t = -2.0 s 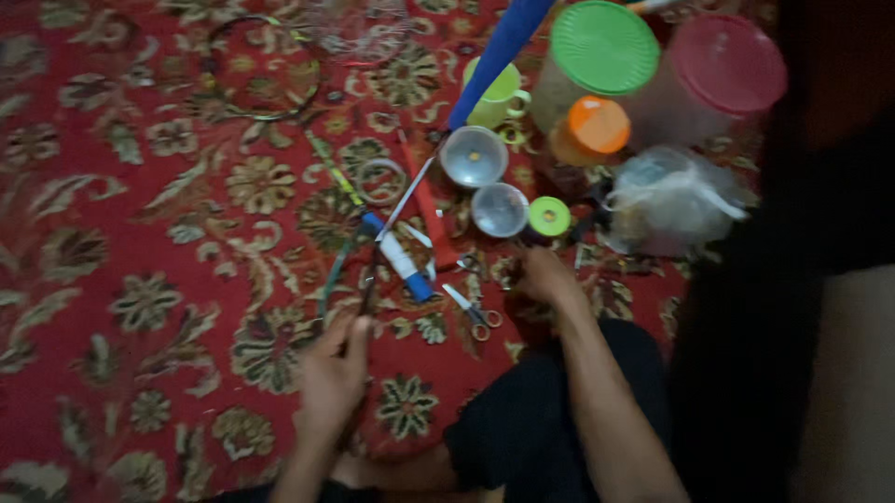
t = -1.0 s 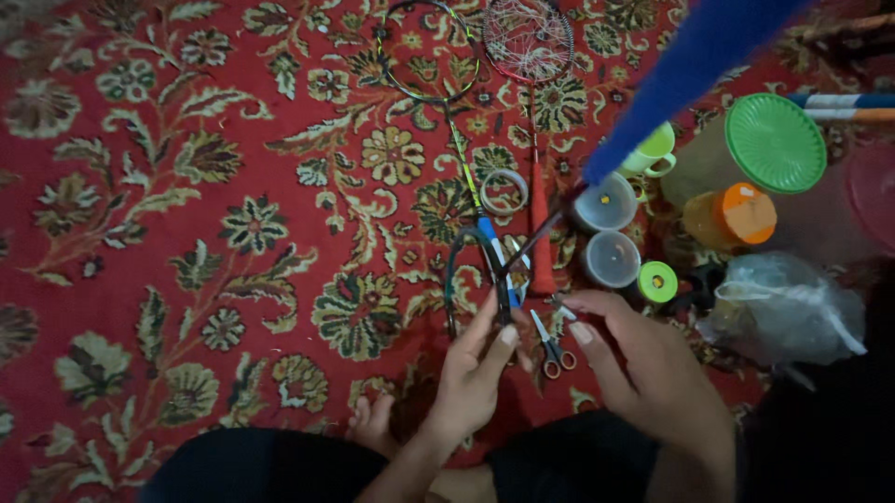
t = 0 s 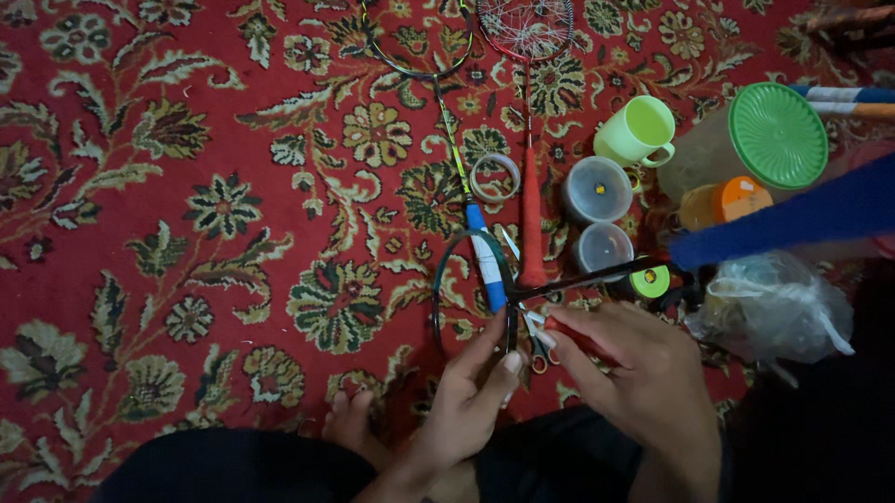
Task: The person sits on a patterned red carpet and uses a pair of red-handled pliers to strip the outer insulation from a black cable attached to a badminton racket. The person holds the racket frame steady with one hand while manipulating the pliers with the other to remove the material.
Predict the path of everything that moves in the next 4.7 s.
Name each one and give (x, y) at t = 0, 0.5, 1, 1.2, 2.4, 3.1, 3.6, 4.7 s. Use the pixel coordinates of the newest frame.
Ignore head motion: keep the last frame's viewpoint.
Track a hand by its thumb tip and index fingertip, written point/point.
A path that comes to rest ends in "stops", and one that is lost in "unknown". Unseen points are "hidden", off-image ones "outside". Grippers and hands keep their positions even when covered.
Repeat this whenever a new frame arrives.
black and teal badminton racket with blue grip: (580, 279) (608, 326) (605, 328) (603, 319) (607, 345) (620, 351) (572, 290) (609, 328)
red-handled pliers: (566, 335) (575, 364) (566, 362) (564, 358) (577, 380) (577, 379) (581, 369) (550, 375)
left hand: (514, 357)/(512, 307) (528, 382)/(518, 323) (527, 385)/(515, 327) (523, 380)/(511, 324) (525, 388)/(518, 337) (532, 395)/(521, 342) (512, 353)/(525, 346) (532, 373)/(533, 334)
right hand: (552, 337)/(549, 307) (557, 363)/(553, 344) (544, 362)/(553, 347) (548, 359)/(547, 335) (553, 387)/(554, 352) (555, 376)/(574, 391) (555, 372)/(553, 342) (549, 386)/(549, 364)

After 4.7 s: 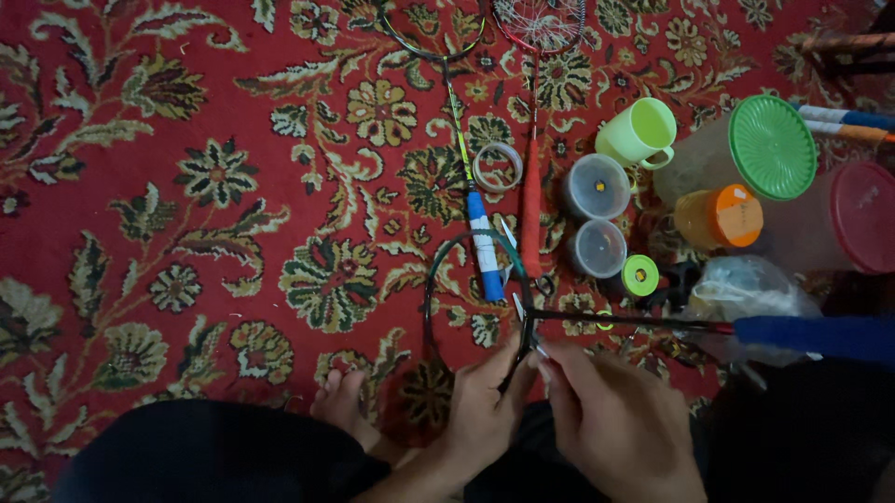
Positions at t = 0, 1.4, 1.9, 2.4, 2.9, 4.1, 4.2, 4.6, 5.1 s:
black and teal badminton racket with blue grip: (613, 319) (589, 280) (621, 309) (623, 303) (572, 234) (587, 257) (582, 242) (583, 245) (598, 260)
red-handled pliers: (551, 362) (579, 360) (565, 366) (557, 368) (571, 345) (573, 348) (582, 345) (575, 353) (543, 352)
left hand: (534, 359)/(536, 321) (520, 339)/(529, 304) (542, 356)/(535, 319) (539, 356)/(542, 324) (514, 314)/(538, 305) (528, 330)/(525, 322) (526, 321)/(536, 319) (521, 324)/(539, 324) (545, 336)/(549, 322)
right hand: (550, 372)/(551, 351) (552, 361)/(559, 331) (567, 372)/(564, 347) (562, 368)/(554, 359) (552, 347)/(555, 320) (560, 352)/(547, 323) (565, 352)/(570, 308) (554, 358)/(551, 326) (543, 367)/(544, 337)

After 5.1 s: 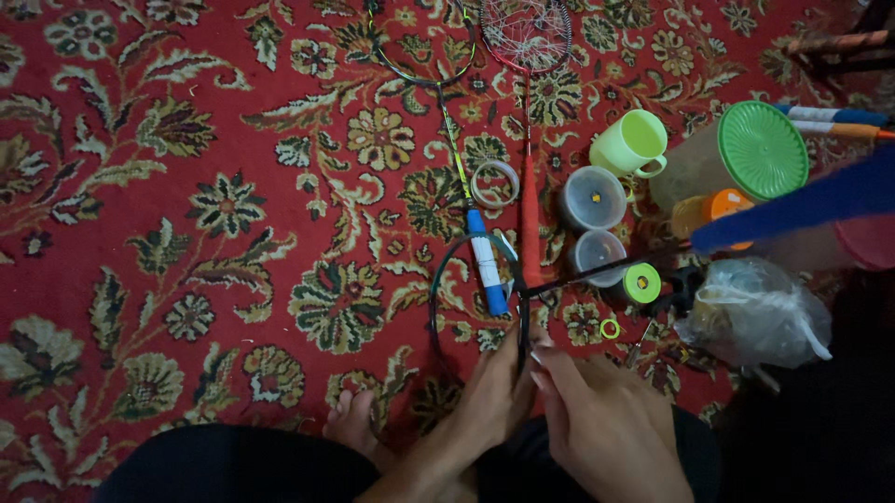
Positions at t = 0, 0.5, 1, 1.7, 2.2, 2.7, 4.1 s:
black and teal badminton racket with blue grip: (590, 272) (567, 241) (564, 241) (558, 224) (544, 210) (550, 216) (548, 198)
red-handled pliers: (543, 365) (561, 358) (565, 365) (524, 358) (569, 361) (550, 363) (557, 363)
left hand: (543, 350)/(547, 335) (516, 337)/(531, 326) (524, 330)/(537, 334) (526, 329)/(532, 331) (514, 320)/(530, 323) (517, 321)/(533, 330) (517, 325)/(530, 331)
right hand: (543, 379)/(543, 350) (556, 381)/(561, 339) (549, 368)/(547, 341) (521, 363)/(519, 341) (558, 371)/(561, 336) (532, 371)/(542, 350) (540, 364)/(542, 343)

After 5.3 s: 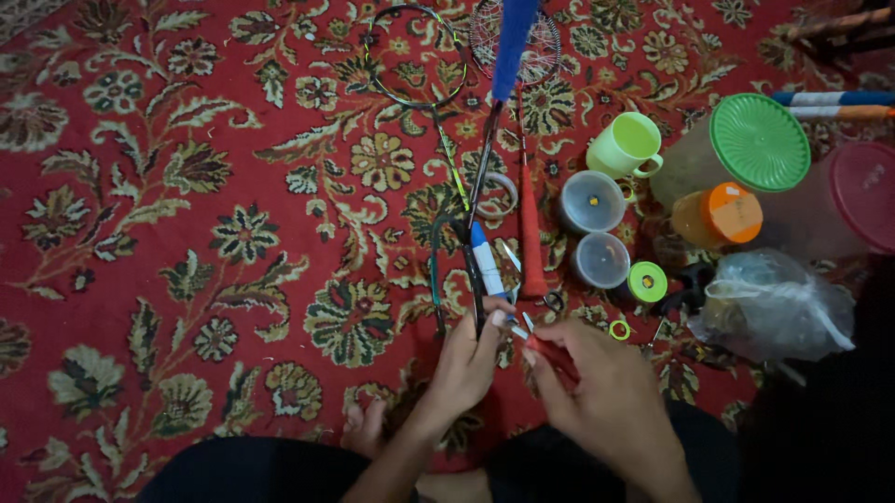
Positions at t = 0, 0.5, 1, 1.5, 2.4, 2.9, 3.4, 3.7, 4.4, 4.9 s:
black and teal badminton racket with blue grip: (481, 170) (488, 176) (505, 188) (477, 157) (489, 161) (489, 159) (494, 161) (495, 155) (449, 145) (445, 138)
red-handled pliers: (548, 352) (533, 356) (523, 363) (538, 342) (528, 352) (524, 355) (499, 354) (488, 355) (517, 346) (507, 343)
left hand: (498, 312)/(514, 317) (496, 314)/(514, 324) (510, 328)/(521, 332) (493, 313)/(506, 312) (496, 316)/(512, 312) (498, 313)/(515, 313) (513, 322)/(520, 315) (503, 314)/(516, 313) (483, 303)/(504, 303) (477, 300)/(502, 305)
right hand: (535, 358)/(537, 340) (516, 360)/(517, 336) (507, 370)/(521, 355) (527, 349)/(521, 317) (511, 358)/(515, 337) (507, 362)/(515, 344) (498, 366)/(501, 341) (491, 359)/(492, 323) (507, 354)/(514, 333) (489, 344)/(494, 324)

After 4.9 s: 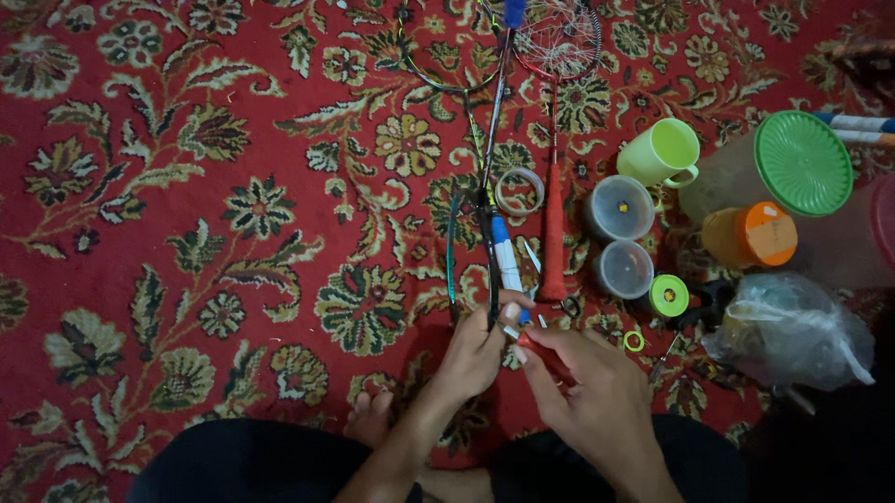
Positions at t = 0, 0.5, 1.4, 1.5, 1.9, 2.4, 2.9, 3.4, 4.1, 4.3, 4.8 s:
black and teal badminton racket with blue grip: (494, 129) (545, 142) (516, 112) (516, 115) (520, 120) (535, 130) (506, 111) (521, 114) (529, 109) (519, 106) (521, 105)
red-handled pliers: (543, 354) (532, 355) (565, 350) (563, 349) (554, 344) (546, 351) (556, 347) (540, 343) (546, 347) (554, 345) (547, 348)
left hand: (511, 304)/(534, 310) (538, 324)/(555, 331) (529, 300)/(545, 302) (529, 298)/(546, 303) (531, 299)/(548, 308) (542, 318)/(553, 319) (518, 299)/(530, 302) (523, 302)/(540, 307) (525, 304)/(535, 302) (523, 301)/(532, 310) (524, 300)/(537, 316)
right hand: (524, 353)/(529, 332) (530, 369)/(532, 341) (550, 353)/(555, 329) (545, 352)/(548, 328) (541, 352)/(544, 330) (529, 356)/(546, 353) (544, 353)/(548, 329) (530, 353)/(536, 332) (532, 357)/(544, 324) (547, 350)/(549, 325) (531, 351)/(537, 331)

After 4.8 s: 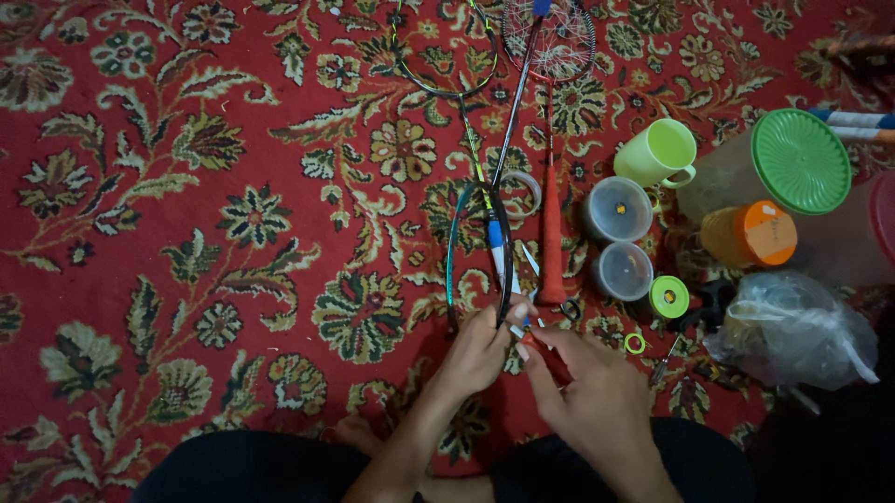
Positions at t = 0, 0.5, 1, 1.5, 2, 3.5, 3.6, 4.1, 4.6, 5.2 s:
black and teal badminton racket with blue grip: (515, 109) (520, 114) (505, 103) (512, 103) (510, 109) (510, 107) (510, 106) (489, 99) stops
red-handled pliers: (545, 354) (538, 352) (554, 339) (543, 348) (521, 346) (531, 355) (530, 353) (544, 348) (538, 346) (510, 344)
right hand: (529, 357)/(535, 336) (520, 357)/(541, 350) (543, 347)/(543, 325) (529, 351)/(534, 334) (517, 354)/(522, 329) (516, 357)/(533, 347) (516, 353)/(536, 348) (530, 349)/(531, 320) (521, 349)/(524, 328) (505, 356)/(511, 318)

